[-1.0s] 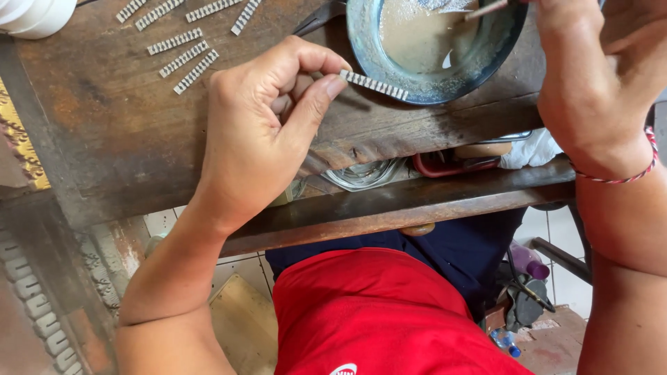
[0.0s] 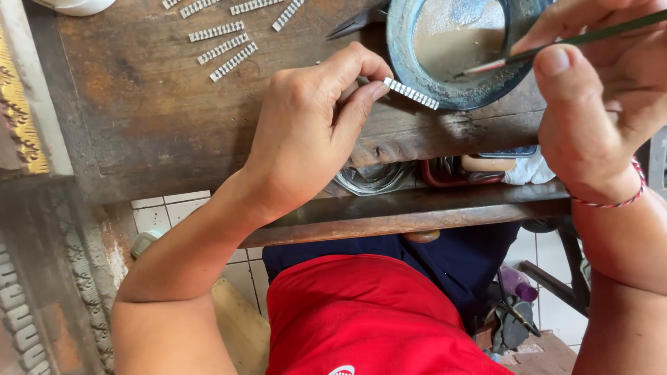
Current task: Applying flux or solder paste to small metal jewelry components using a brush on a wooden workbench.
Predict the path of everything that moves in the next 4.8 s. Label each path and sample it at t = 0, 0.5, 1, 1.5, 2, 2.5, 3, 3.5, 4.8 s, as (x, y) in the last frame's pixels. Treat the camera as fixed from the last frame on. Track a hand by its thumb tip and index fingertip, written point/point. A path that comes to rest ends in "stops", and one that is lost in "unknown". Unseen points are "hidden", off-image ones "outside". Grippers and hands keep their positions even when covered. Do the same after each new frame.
thin green paintbrush: (573, 42) (551, 55) (554, 43) (553, 47) (542, 48) (531, 51) (531, 58) (529, 60) (528, 64)
right hand: (554, 50)/(573, 6) (486, 53)/(500, 59) (520, 49)/(568, 31) (509, 43)/(552, 37) (491, 53)/(534, 37) (492, 56)/(534, 47) (496, 67)/(544, 48) (489, 63)/(534, 55) (488, 67)/(528, 60)

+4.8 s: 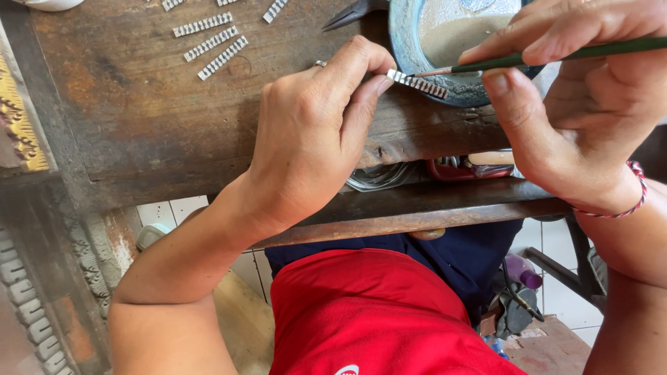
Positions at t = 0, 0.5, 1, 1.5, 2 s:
thin green paintbrush: (545, 56) (545, 55) (545, 55) (542, 55) (561, 40)
right hand: (499, 59)/(545, 52) (497, 61)/(547, 49) (497, 61)/(548, 51) (499, 61)/(552, 47) (525, 47)/(582, 27)

